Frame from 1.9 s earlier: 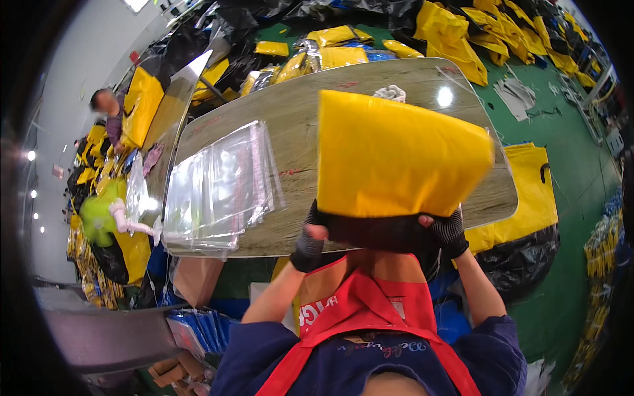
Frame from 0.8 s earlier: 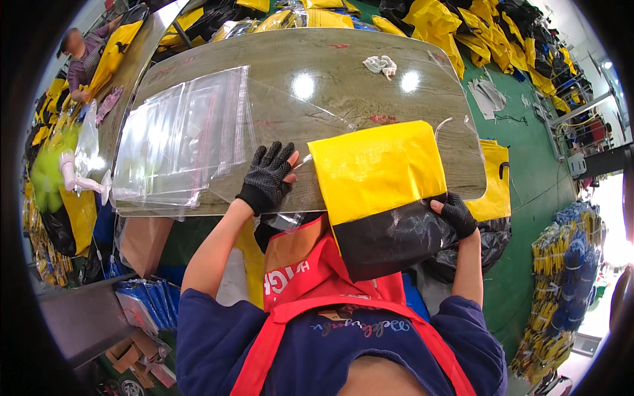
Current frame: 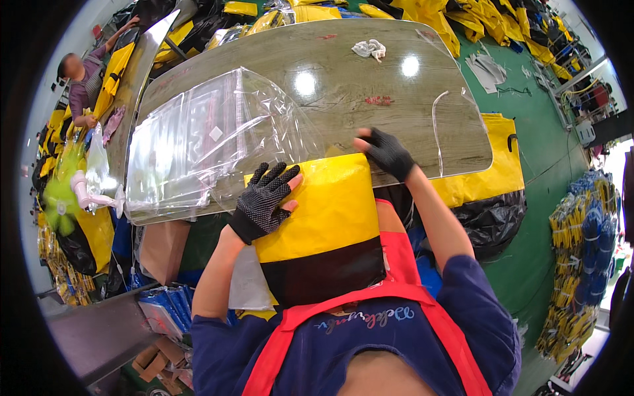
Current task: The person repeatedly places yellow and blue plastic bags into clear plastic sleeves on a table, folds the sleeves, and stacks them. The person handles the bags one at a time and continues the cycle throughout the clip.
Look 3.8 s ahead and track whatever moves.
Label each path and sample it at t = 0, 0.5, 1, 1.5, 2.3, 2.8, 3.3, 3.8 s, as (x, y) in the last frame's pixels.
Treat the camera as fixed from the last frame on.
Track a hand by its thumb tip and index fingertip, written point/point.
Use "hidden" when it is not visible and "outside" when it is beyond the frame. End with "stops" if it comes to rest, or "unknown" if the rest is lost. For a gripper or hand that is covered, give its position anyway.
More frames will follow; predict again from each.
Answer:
yellow and black bag: (319, 230) (331, 229) (324, 231) (331, 236) (337, 232) (333, 230) (320, 164) (377, 171)
clear plastic sleeve: (269, 129) (328, 116) (346, 128) (337, 155) (335, 187) (334, 205) (352, 176) hidden
left hand: (294, 205)/(298, 176) (274, 206)/(248, 177) (279, 222)/(273, 190) (270, 206)/(277, 202) (300, 230)/(293, 216) (283, 242)/(293, 228) (308, 231)/(310, 209) (305, 179)/(285, 128)
right hand: (355, 143)/(358, 138) (381, 185)/(378, 170) (376, 229)/(378, 223) (392, 205)/(380, 203) (381, 208)/(374, 204) (377, 211)/(370, 200) (400, 232)/(407, 171) (429, 190)/(487, 107)

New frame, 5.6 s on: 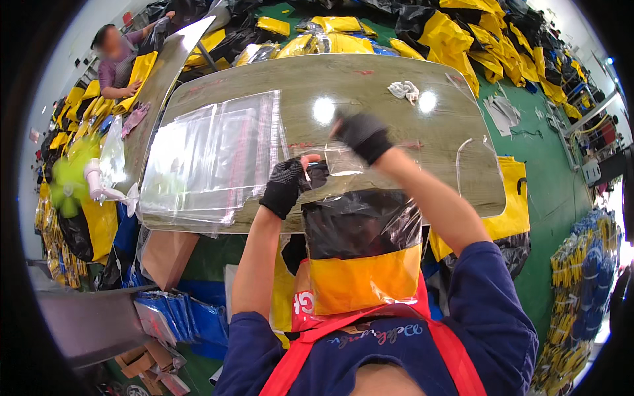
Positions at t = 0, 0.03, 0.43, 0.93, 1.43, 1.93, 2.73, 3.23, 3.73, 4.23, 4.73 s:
yellow and black bag: (363, 252) (365, 251) (363, 252) (359, 251) (366, 252) (327, 264) hidden hidden hidden hidden hidden
clear plastic sleeve: (363, 238) (365, 236) (364, 238) (359, 237) (367, 250) (328, 259) hidden hidden hidden hidden hidden
yellow and black bag: (505, 223) (505, 223) (505, 223) (505, 223) (505, 223) (505, 223) (523, 209) (388, 197) (379, 207) (390, 185) (387, 179)
thin adhesive backing strip: hidden hidden (343, 178) (461, 87) (474, 135) (474, 135) (474, 135) hidden hidden hidden hidden
left hand: (307, 157)/(319, 158) (306, 156)/(320, 159) (307, 155)/(316, 164) (284, 156)/(292, 159) (286, 223)/(296, 222) (281, 230)/(272, 214) (460, 275)/(459, 280) (244, 123)/(244, 117) (231, 135)/(225, 130) (220, 152)/(216, 142) (345, 182)/(340, 144)
right hand: (349, 119)/(348, 114) (366, 101)/(363, 97) (316, 160)/(316, 156) (470, 114)/(469, 102) (423, 220)/(412, 212) (433, 238)/(439, 226) (528, 197)/(530, 189) (311, 327)/(293, 315) (464, 176)/(469, 185) (511, 162)/(517, 155) (448, 117)/(459, 103)

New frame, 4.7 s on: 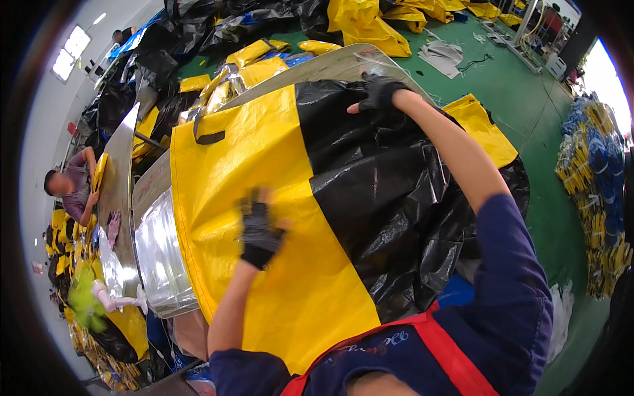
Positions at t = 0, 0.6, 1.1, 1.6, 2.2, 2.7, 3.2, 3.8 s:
yellow and black bag: (312, 208) (307, 245) (299, 219) (313, 236) (327, 246) (326, 241) (327, 243) (306, 230)
left hand: (288, 221)/(266, 189) (315, 238)/(302, 200) (367, 161)/(359, 131) (295, 292)/(280, 265) (371, 209)/(366, 158) (213, 280)/(200, 258) (364, 253)/(374, 219) (272, 298)/(249, 271)
right hand: (353, 103)/(361, 81) (423, 226)/(411, 216) (405, 68)/(392, 44) (431, 250)/(416, 243) (413, 246)/(404, 225) (405, 177)/(401, 147) (396, 279)/(394, 266) (348, 172)/(352, 168)

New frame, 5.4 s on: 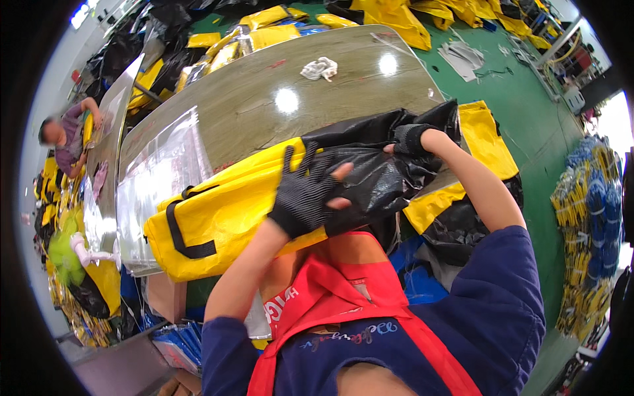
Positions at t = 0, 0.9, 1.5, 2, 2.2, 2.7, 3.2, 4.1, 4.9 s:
yellow and black bag: (302, 193) (261, 211) (257, 218) (272, 217) (306, 185) (322, 195) (335, 225) (355, 163) (359, 208)
clear plastic sleeve: hidden hidden hidden hidden hidden hidden hidden (168, 185) (237, 202)
left hand: (335, 194)/(336, 161) (339, 185)/(333, 163) (195, 261)/(179, 254) (199, 237)/(196, 208) (306, 159)/(294, 144) (340, 171)/(341, 138) (304, 171)/(318, 152) (250, 113)/(247, 101) (268, 212)/(262, 185)
right hand: (385, 150)/(397, 148) (339, 207)/(321, 185) (261, 231)/(257, 187) (258, 221)/(250, 199) (273, 232)/(268, 215) (344, 224)/(340, 211) (382, 207)/(381, 190) (405, 183)/(402, 164) (412, 202)/(404, 178)

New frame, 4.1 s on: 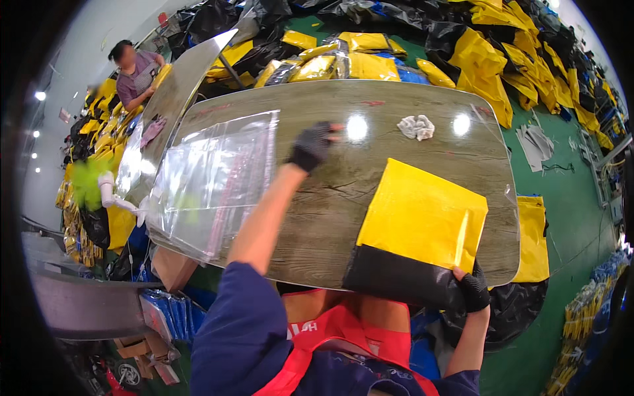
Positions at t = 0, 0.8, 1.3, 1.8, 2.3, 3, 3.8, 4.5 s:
yellow and black bag: (418, 233) (405, 277) (401, 284) (309, 320) (314, 321) (312, 316) (306, 327) (322, 324)
clear plastic sleeve: (226, 178) (299, 236) (303, 234) (284, 254) (311, 246) (310, 239) (300, 264) (332, 269)
spare clear plastic sleeves: hidden (278, 171) (282, 172) (325, 179) stops
left hand: (336, 142)/(336, 129) (319, 247)/(323, 221) (308, 227)/(318, 211) (287, 286)/(300, 269) (272, 291)/(265, 268) (264, 291)/(264, 271) (256, 299)/(258, 274) (266, 292)/(283, 278)
right hand: (455, 270)/(459, 249) (456, 291)/(457, 265) (451, 299)/(452, 269) (373, 282)/(373, 268) (384, 268)/(382, 272) (374, 291)/(377, 291) (358, 323)/(368, 301) (368, 360)/(368, 329)

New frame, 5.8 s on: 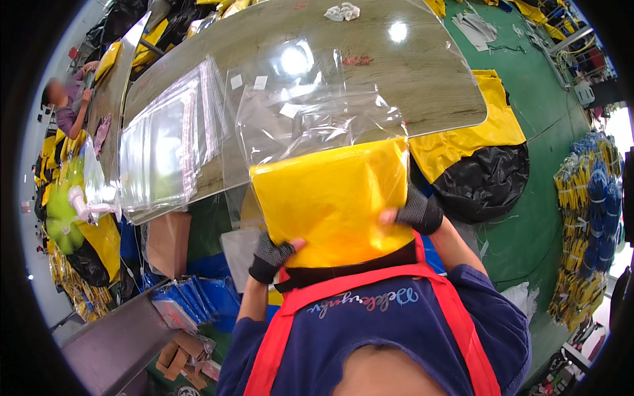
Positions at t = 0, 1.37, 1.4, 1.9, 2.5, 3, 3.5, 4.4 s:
yellow and black bag: (335, 213) (331, 212) (335, 209) (320, 215) (321, 211) (328, 212) (323, 222) (322, 218)
clear plastic sleeve: (322, 144) (318, 144) (321, 145) (300, 171) (300, 162) (315, 162) (315, 178) (319, 208)
left hand: (296, 245)/(290, 221) (288, 226)/(285, 212) (294, 226)/(287, 209) (276, 238)/(277, 220) (287, 256)/(265, 237) (302, 272)/(297, 250) (273, 227)/(275, 212) (274, 237)/(276, 225)
right hand: (381, 209)/(372, 187) (380, 196)/(373, 182) (384, 183)/(376, 174) (378, 215)/(368, 206) (379, 236)/(376, 216) (383, 210)/(373, 187) (376, 200)/(365, 186) (376, 208)/(369, 200)

